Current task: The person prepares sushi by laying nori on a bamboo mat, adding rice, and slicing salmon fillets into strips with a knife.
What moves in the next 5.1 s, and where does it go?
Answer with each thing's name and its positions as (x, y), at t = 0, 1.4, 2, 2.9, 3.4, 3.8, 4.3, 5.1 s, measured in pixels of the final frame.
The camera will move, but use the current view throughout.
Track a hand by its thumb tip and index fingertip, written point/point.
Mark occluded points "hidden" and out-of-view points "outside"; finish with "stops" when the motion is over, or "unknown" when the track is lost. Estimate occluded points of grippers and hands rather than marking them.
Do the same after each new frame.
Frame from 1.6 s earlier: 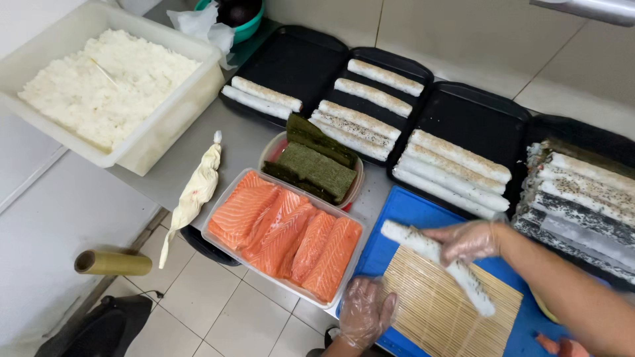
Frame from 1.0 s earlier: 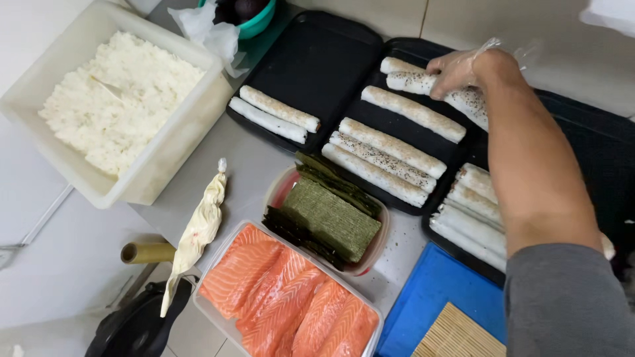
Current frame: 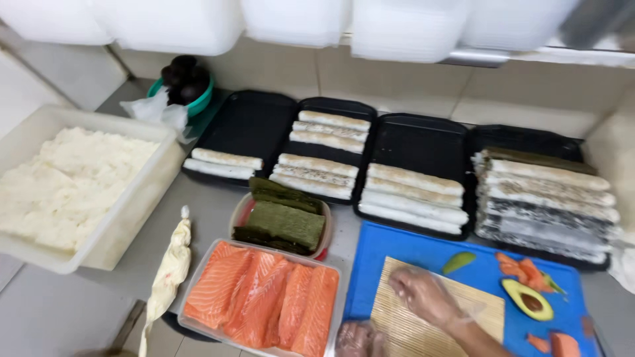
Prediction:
clear plastic bag of nori: hidden outside outside (544, 309) (454, 316) (467, 337) (463, 332) (468, 336)
left hand: (377, 333)/(379, 340) (422, 320)/(411, 286) (424, 318)/(412, 284) (423, 320)/(409, 291) (412, 342)/(409, 316) (415, 348)/(413, 322) (416, 349)/(413, 323) (420, 345)/(420, 323)
right hand: (408, 291)/(407, 292) outside outside (597, 338)/(605, 323) outside/(604, 340) outside outside outside

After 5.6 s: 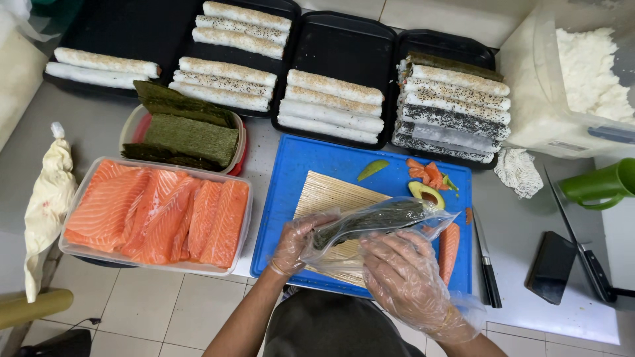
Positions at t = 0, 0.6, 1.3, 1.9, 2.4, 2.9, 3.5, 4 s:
clear plastic bag of nori: (375, 223) (373, 222) (372, 217) (371, 218) (371, 218) (370, 218) (376, 211) (376, 199)
left hand: (334, 237)/(336, 218) (334, 239)/(336, 218) (338, 243)/(336, 215) (335, 236)/(336, 215) (333, 234)/(336, 215) (334, 234)/(336, 215) (333, 231)/(335, 211) (342, 227)/(339, 197)
right hand: (365, 266)/(361, 257) (362, 259)/(359, 250) (356, 251)/(354, 243) (356, 253)/(353, 245) (357, 255)/(353, 246) (356, 256)/(350, 243) (388, 248)/(385, 227) (438, 207)/(433, 173)

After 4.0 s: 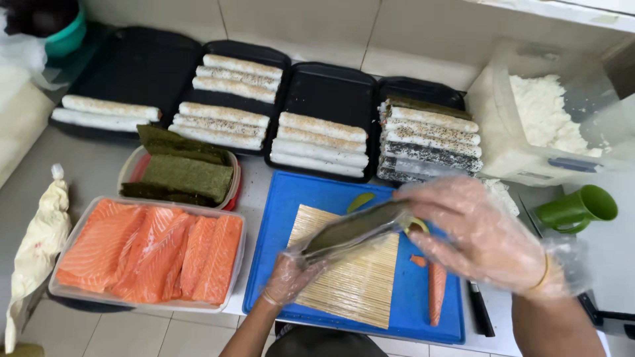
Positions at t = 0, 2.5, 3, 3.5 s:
clear plastic bag of nori: (357, 230) outside outside hidden
right hand: (412, 235)/(405, 204) outside outside (576, 192)/(576, 177)

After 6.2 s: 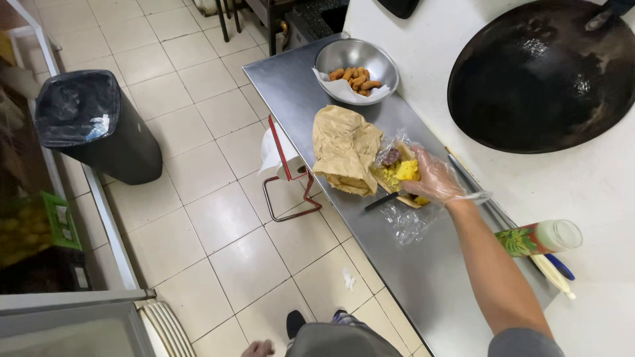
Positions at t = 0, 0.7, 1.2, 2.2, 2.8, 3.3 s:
yellow food chunk: (406, 171) outside outside outside outside outside
left hand: (270, 341)/(273, 352) outside outside outside outside outside
right hand: (401, 185)/(410, 147) outside outside outside outside outside

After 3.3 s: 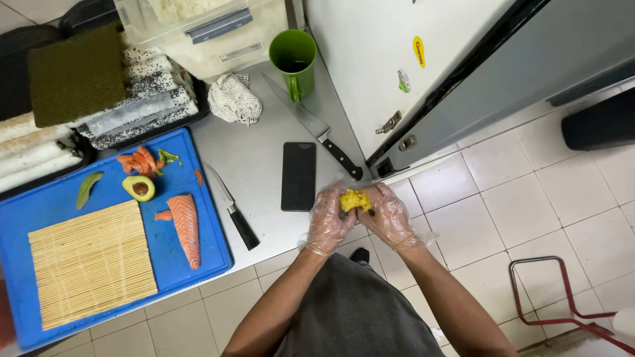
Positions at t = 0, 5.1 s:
left hand: (354, 211)/(343, 183) (137, 347)/(150, 337)
right hand: (357, 211)/(358, 192) (140, 256)/(133, 227)

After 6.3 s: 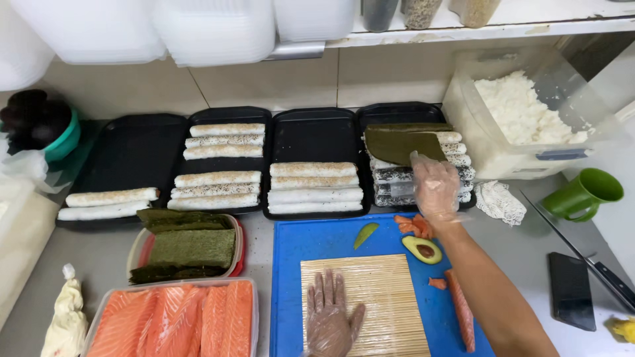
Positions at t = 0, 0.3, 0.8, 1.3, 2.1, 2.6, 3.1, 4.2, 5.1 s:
dark green nori sheet: (403, 146) (401, 210) (388, 258) (383, 283) (384, 282) (406, 239) (422, 157) stops
dark green nori sheet: (403, 146) (402, 210) (394, 259) (389, 284) (394, 284) (470, 296) (476, 289) (352, 308) (348, 307)
left hand: (363, 304)/(338, 274) (344, 295)/(319, 254) (380, 295)/(377, 268) (390, 317)/(385, 283) (391, 316)/(382, 290) (378, 238)/(383, 244) (386, 218)/(382, 210) (336, 310)/(330, 288) (370, 316)/(348, 284)
right hand: (419, 165)/(413, 155) (452, 228)/(455, 219) (376, 299)/(381, 265) (394, 305)/(386, 292) (400, 307)/(393, 307) (491, 322)/(487, 331) (523, 320)/(521, 318) (381, 329)/(379, 299) (384, 323)/(382, 305)

